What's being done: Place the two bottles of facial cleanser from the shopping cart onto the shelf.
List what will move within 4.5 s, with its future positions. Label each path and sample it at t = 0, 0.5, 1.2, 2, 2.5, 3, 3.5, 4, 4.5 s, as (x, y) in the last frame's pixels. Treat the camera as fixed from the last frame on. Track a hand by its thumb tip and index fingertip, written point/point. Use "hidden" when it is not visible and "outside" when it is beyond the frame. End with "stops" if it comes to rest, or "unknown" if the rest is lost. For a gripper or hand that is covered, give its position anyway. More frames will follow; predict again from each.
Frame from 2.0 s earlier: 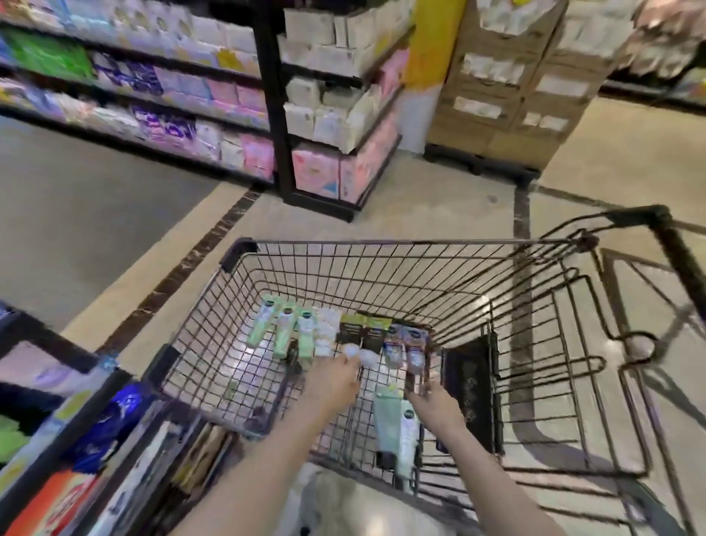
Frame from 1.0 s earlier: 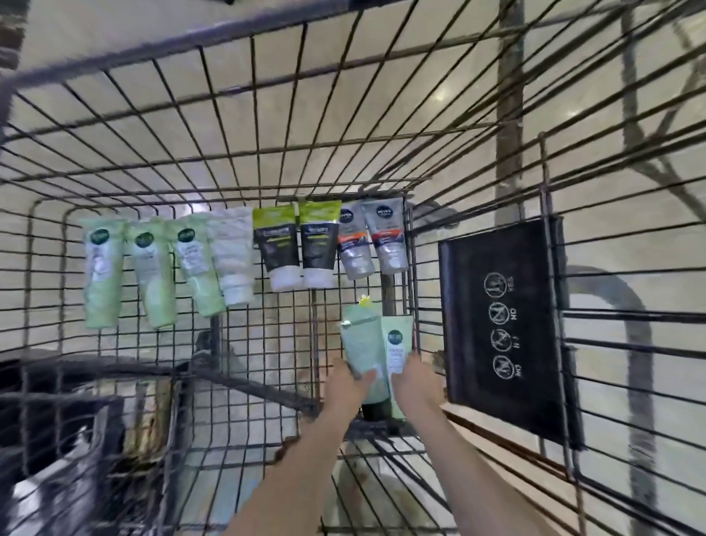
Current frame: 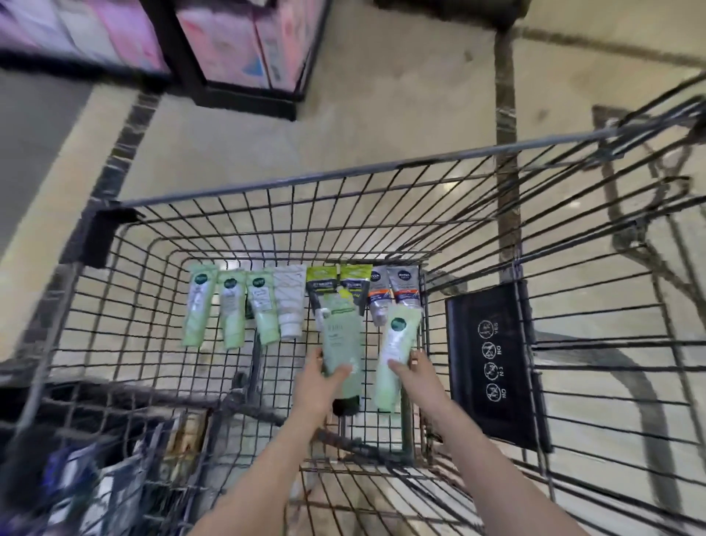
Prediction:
sage green cleanser tube with black cap: (341, 354) (253, 378) hidden hidden hidden hidden hidden hidden hidden
light green cleanser tube: (395, 356) (387, 322) hidden hidden hidden hidden hidden hidden hidden
left hand: (356, 366)/(338, 351) (288, 361)/(242, 330) unknown
right hand: (388, 363)/(395, 355) (383, 324)/(376, 311) unknown

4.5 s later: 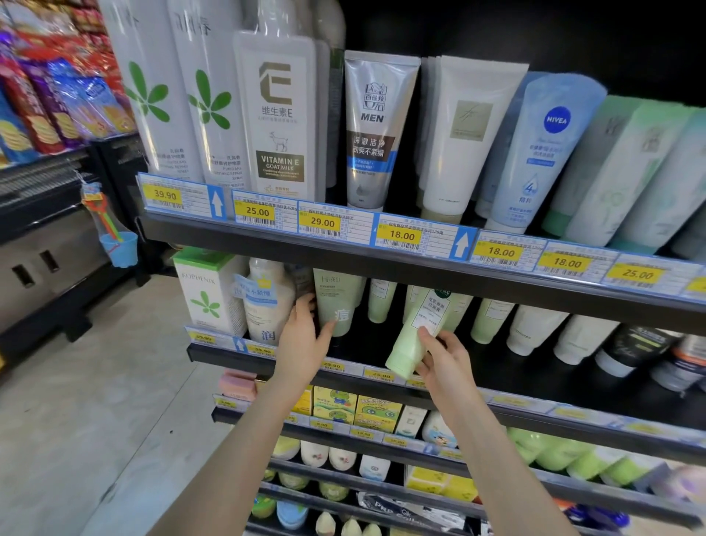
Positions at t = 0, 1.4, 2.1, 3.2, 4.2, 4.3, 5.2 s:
light green cleanser tube: (420, 328) (378, 321) (375, 316) stops
left hand: (331, 320)/(312, 298) (345, 379)/(342, 371) (493, 486)/(490, 455) outside outside outside outside
right hand: (417, 329)/(418, 325) (370, 337)/(386, 318) (617, 504)/(638, 474) outside outside outside outside

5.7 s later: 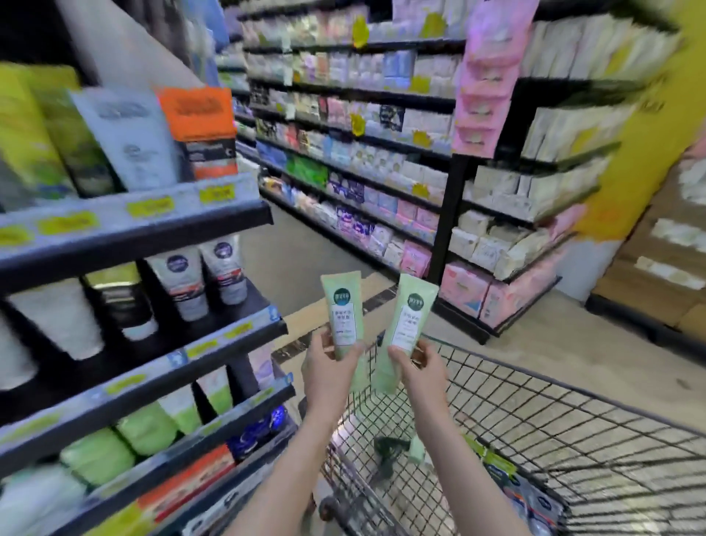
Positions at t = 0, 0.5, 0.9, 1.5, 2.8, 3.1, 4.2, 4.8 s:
light green cleanser tube: (345, 326) (138, 397) outside outside outside outside outside outside
light green cleanser tube: (404, 332) (250, 367) outside outside outside outside outside outside
left hand: (364, 340)/(343, 331) (176, 402)/(139, 397) outside outside outside outside outside outside
right hand: (391, 346)/(404, 335) (236, 391)/(254, 370) outside/(4, 457) outside outside outside outside outside

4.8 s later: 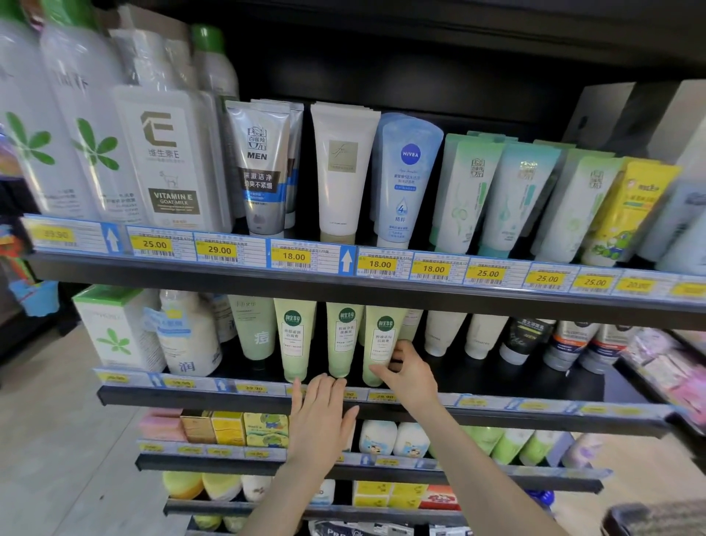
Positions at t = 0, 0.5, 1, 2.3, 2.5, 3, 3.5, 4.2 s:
left hand: (351, 405)/(337, 391) (373, 433)/(368, 403) (627, 508)/(610, 469) outside outside outside outside outside
right hand: (370, 363)/(388, 347) (450, 391)/(458, 371) outside outside outside outside outside outside

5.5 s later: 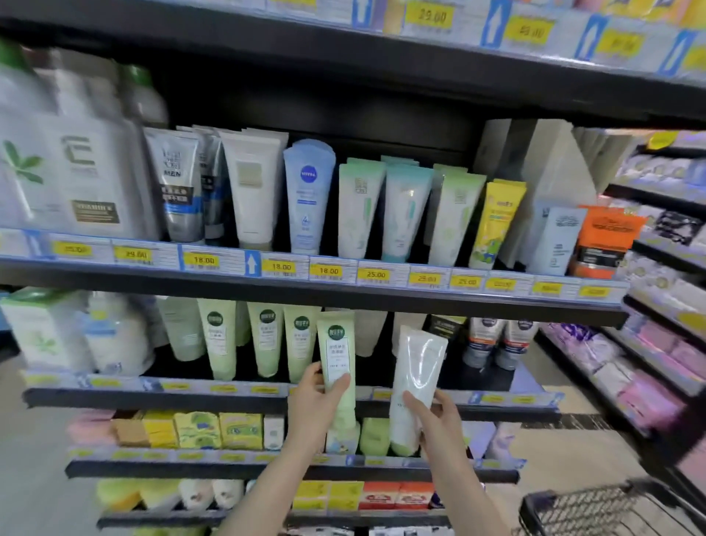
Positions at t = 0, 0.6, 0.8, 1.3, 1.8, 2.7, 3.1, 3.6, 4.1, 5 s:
light green cleanser tube: (339, 367) (349, 340) (345, 336) (342, 337) stops
white cleanser tube: (415, 387) (413, 358) (414, 355) (413, 358) (412, 357) (382, 346) (379, 344) stops
left hand: (346, 372)/(330, 360) (359, 336)/(341, 328) (357, 337)/(338, 329) (348, 346)/(330, 341) (343, 351)/(322, 337) (348, 394)/(341, 390) (347, 392)/(341, 389) (348, 398)/(343, 404) (372, 390)/(369, 369) outside
right hand: (402, 394)/(418, 386) (404, 360)/(415, 352) (406, 354)/(416, 345) (404, 360)/(413, 352) (403, 360)/(415, 350) (370, 362)/(390, 347) (368, 357)/(384, 337) (371, 360)/(388, 343) (440, 394)/(448, 372) outside

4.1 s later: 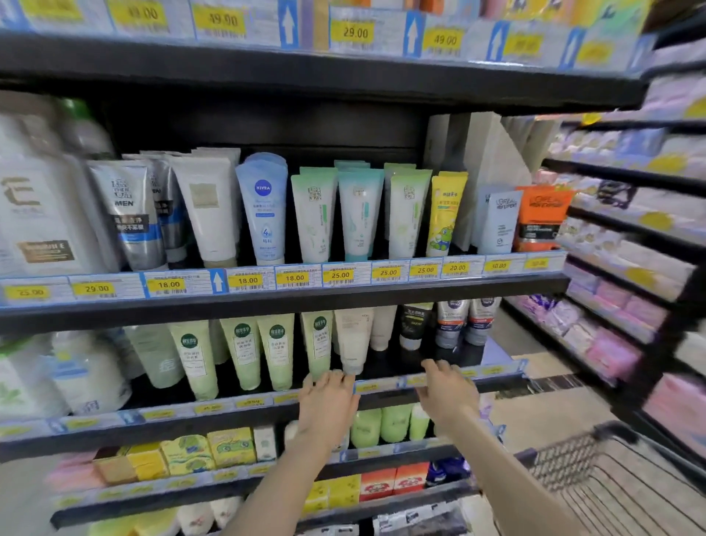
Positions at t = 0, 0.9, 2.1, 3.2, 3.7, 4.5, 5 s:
black and lime cleanser tube: hidden outside outside outside outside (561, 389) (432, 368)
black and lime cleanser tube: hidden outside outside outside outside (646, 409) (517, 375)
left hand: (354, 385)/(350, 365) outside outside outside outside (582, 411)/(544, 385) (449, 381)/(411, 362)
right hand: (418, 378)/(424, 357) outside outside outside outside (644, 423)/(657, 416) (515, 383)/(522, 373)

